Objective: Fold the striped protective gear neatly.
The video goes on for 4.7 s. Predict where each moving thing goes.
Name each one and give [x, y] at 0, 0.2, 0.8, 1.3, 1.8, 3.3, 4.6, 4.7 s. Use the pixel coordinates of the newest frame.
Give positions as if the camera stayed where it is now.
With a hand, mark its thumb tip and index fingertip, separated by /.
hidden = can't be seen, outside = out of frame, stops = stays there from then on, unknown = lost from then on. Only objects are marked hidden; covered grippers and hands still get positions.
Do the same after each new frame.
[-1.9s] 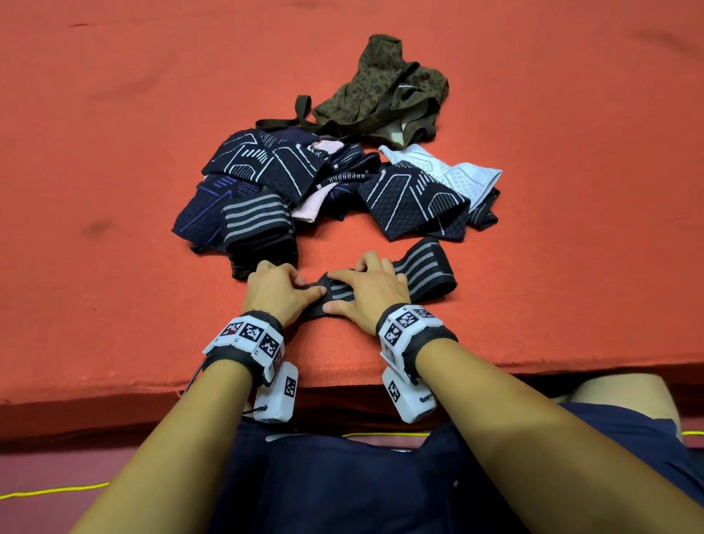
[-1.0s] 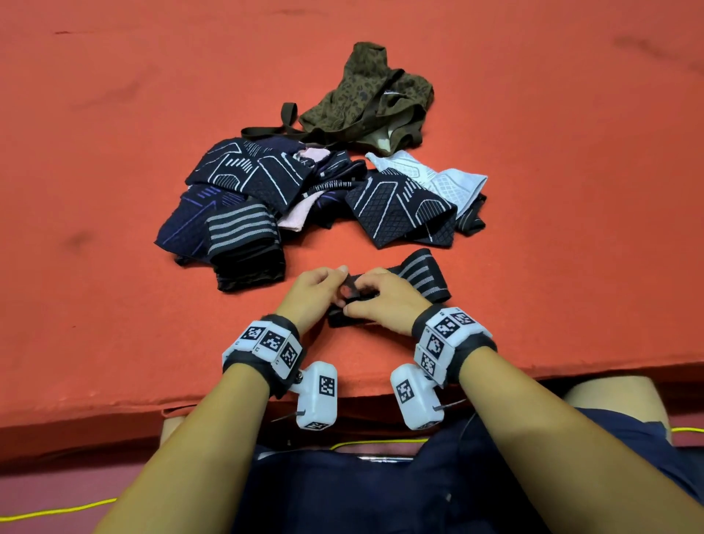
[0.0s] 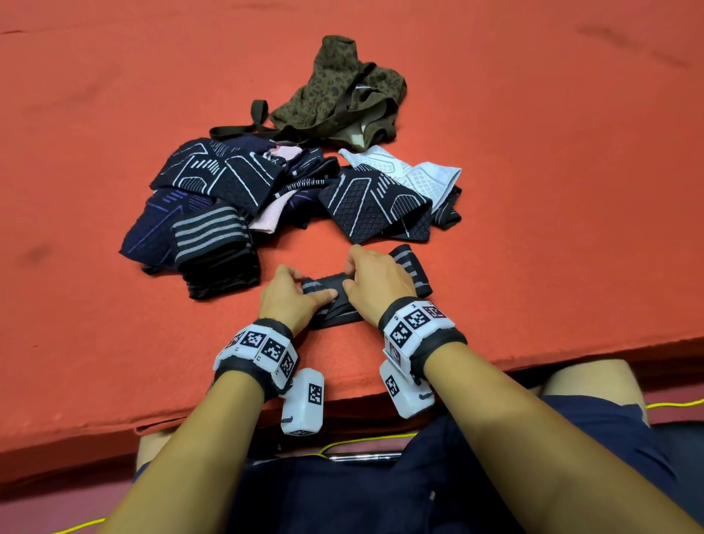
left hand: [336, 290]/[304, 277] [334, 292]/[312, 283] [336, 293]/[321, 278] [329, 290]/[312, 282] [336, 281]/[323, 294] [342, 270]/[336, 271] [343, 277]/[344, 266] [343, 278]/[343, 267]
right hand: [349, 277]/[351, 269] [352, 280]/[356, 273] [347, 281]/[350, 270] [345, 282]/[357, 287] [356, 290]/[358, 287] [343, 261]/[365, 278] [363, 270]/[387, 274] [362, 271]/[383, 276]

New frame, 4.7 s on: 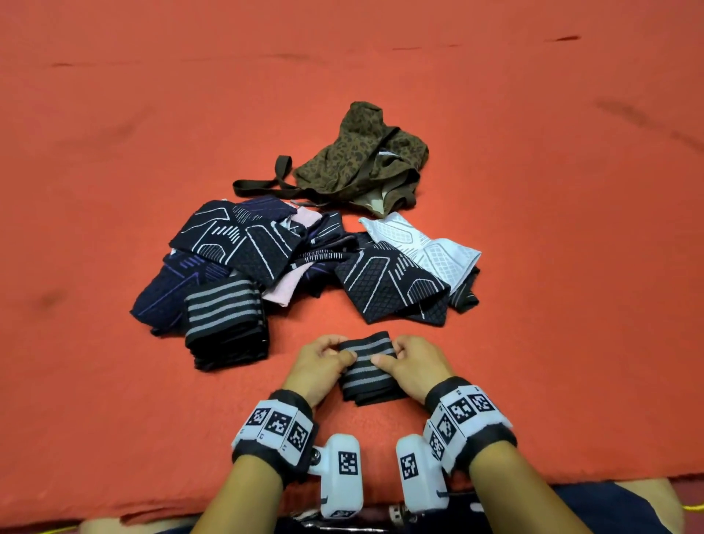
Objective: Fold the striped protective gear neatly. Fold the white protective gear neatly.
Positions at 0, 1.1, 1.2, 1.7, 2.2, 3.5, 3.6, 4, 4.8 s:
black wrap with wide grey stripes: [368, 368] [371, 352] [369, 350] [374, 349] [369, 345] [309, 327] [316, 327] [290, 324] [290, 324]
black sleeve with white line pattern: [389, 283] [389, 283] [389, 283] [389, 283] [389, 283] [389, 283] [389, 283] [390, 280] [345, 252]
left hand: [352, 357]/[353, 345] [367, 391]/[356, 338] [364, 390]/[354, 336] [366, 386]/[353, 335] [367, 351]/[334, 322] [301, 337]/[303, 326] [312, 331]/[318, 322] [367, 309]/[355, 283] [328, 275]/[324, 246]
right hand: [373, 354]/[395, 363] [380, 344]/[401, 357] [377, 342]/[391, 351] [390, 339]/[405, 340] [380, 335]/[400, 348] [316, 322]/[316, 315] [333, 309]/[330, 308] [429, 292]/[443, 270] [396, 276]/[390, 260]

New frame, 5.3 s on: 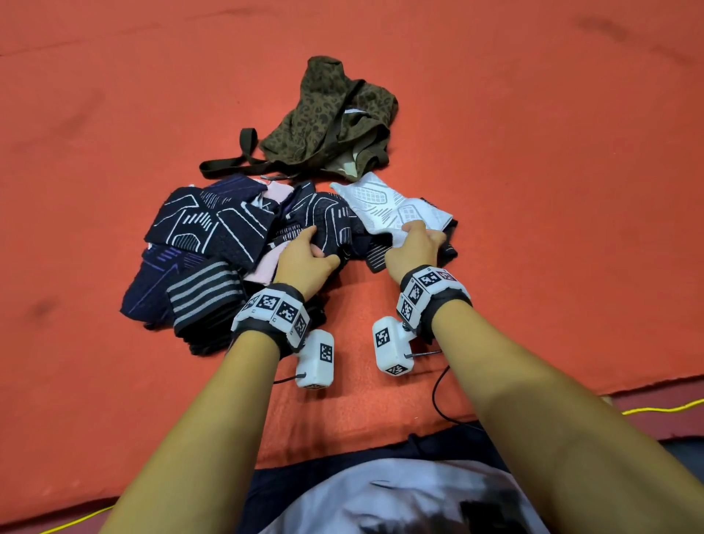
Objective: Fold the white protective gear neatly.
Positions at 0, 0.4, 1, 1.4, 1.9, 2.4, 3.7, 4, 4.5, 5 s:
black wrap with thin white stripes: [412, 251] [433, 225] [386, 285] [367, 312] [365, 320] [364, 319] [380, 318] [380, 319] [389, 324] [396, 325]
black sleeve with white line pattern: [328, 224] [357, 232] [341, 235] [340, 240] stops
white sleeve with grey pattern: [392, 209] [388, 211] [392, 226] stops
left hand: [338, 256]/[313, 225] [364, 266]/[356, 256] [356, 286]/[357, 249] [351, 306]/[359, 281] [345, 309]/[372, 287] [337, 310]/[356, 293] [357, 329]/[361, 306] [361, 330]/[367, 306] [360, 331]/[350, 328] [346, 317]/[343, 326]
right hand: [398, 252]/[402, 234] [405, 251]/[440, 236] [383, 306]/[381, 308] [375, 331]/[370, 330] [384, 289]/[380, 271] [376, 324]/[393, 286] [371, 328]/[393, 311] [383, 333]/[388, 326] [401, 323]/[389, 296] [423, 310]/[411, 290]

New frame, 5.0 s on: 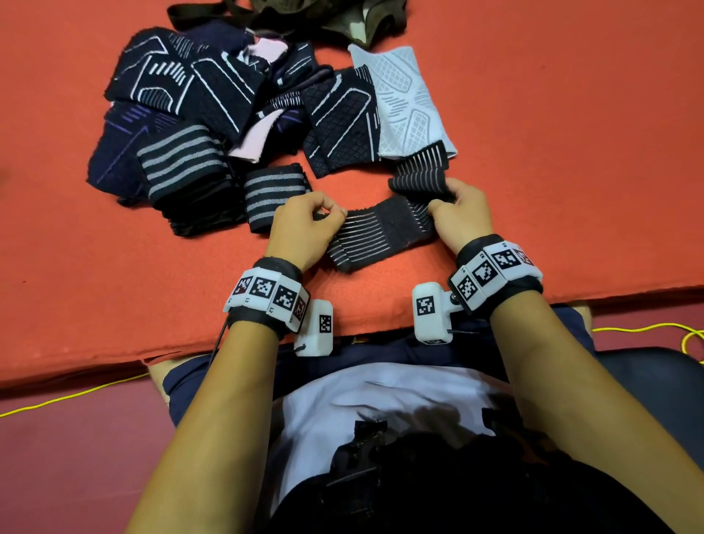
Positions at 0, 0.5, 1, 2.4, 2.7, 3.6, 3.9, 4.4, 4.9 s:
black wrap with thin white stripes: [396, 220] [391, 205] [387, 199] [394, 223] [384, 221] [375, 218] [389, 214] [408, 205] [408, 205]
left hand: [344, 207]/[340, 216] [341, 213]/[355, 193] [356, 229]/[359, 224] [370, 218]/[384, 195] [347, 207]/[354, 199] [354, 219]/[357, 191] [356, 218]/[360, 194] [368, 232]/[367, 204] [353, 217]/[345, 215]
right hand: [428, 206]/[416, 184] [421, 194]/[406, 180] [434, 209]/[418, 205] [400, 216]/[395, 207] [401, 210]/[408, 209] [390, 208]/[383, 192] [438, 206]/[414, 185] [372, 216]/[379, 202] [368, 231]/[377, 208]

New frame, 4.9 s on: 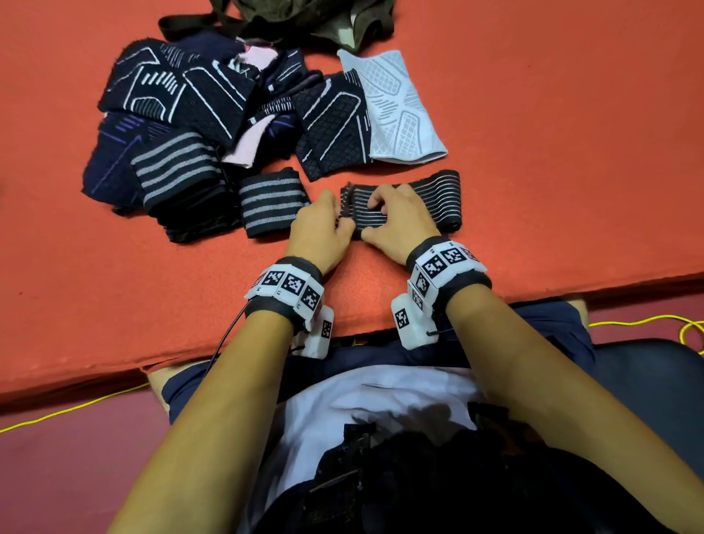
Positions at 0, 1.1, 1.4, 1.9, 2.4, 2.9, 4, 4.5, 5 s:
black wrap with thin white stripes: [400, 205] [386, 207] [384, 208] [382, 210] [384, 210] [386, 210] [388, 208] [366, 205] [362, 209]
left hand: [347, 219]/[339, 216] [321, 219]/[340, 223] [322, 203]/[331, 218] [323, 219]/[320, 196] [340, 207]/[320, 232] [349, 213]/[325, 231] [338, 206]/[333, 203] [342, 192]/[337, 195] [341, 222]/[353, 195]
right hand: [362, 232]/[371, 209] [336, 211]/[339, 212] [343, 221]/[332, 224] [362, 206]/[356, 186] [370, 213]/[369, 200] [357, 217]/[364, 200] [355, 218]/[363, 201] [318, 231]/[330, 213] [380, 195]/[382, 199]

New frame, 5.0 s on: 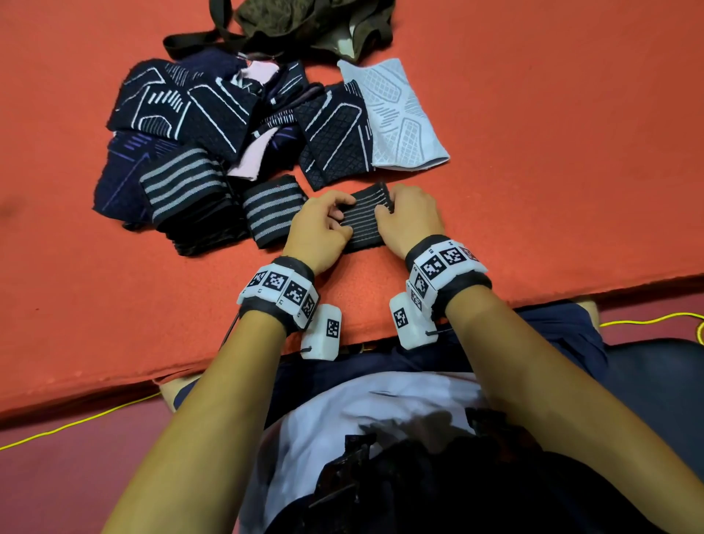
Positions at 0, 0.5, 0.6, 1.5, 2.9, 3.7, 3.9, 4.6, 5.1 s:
black wrap with thin white stripes: [366, 217] [374, 216] [373, 218] [379, 217] [270, 183] stops
black sleeve with white line pattern: [334, 133] [334, 133] [334, 133] [334, 133] [334, 133] [339, 130] [340, 141] [379, 217] [370, 203]
left hand: [346, 231]/[357, 203] [342, 215]/[351, 192] [340, 219]/[346, 197] [365, 219]/[355, 191] [265, 207]/[260, 180] [336, 178]/[343, 158] [325, 180]/[331, 160] [353, 216]/[352, 199] [346, 201]/[337, 201]
right hand: [384, 202]/[386, 207] [406, 200]/[405, 182] [395, 197]/[401, 189] [406, 196]/[409, 196] [281, 198]/[280, 184] [357, 142]/[369, 114] [360, 152]/[358, 142] [398, 207]/[407, 212] [408, 231]/[389, 200]

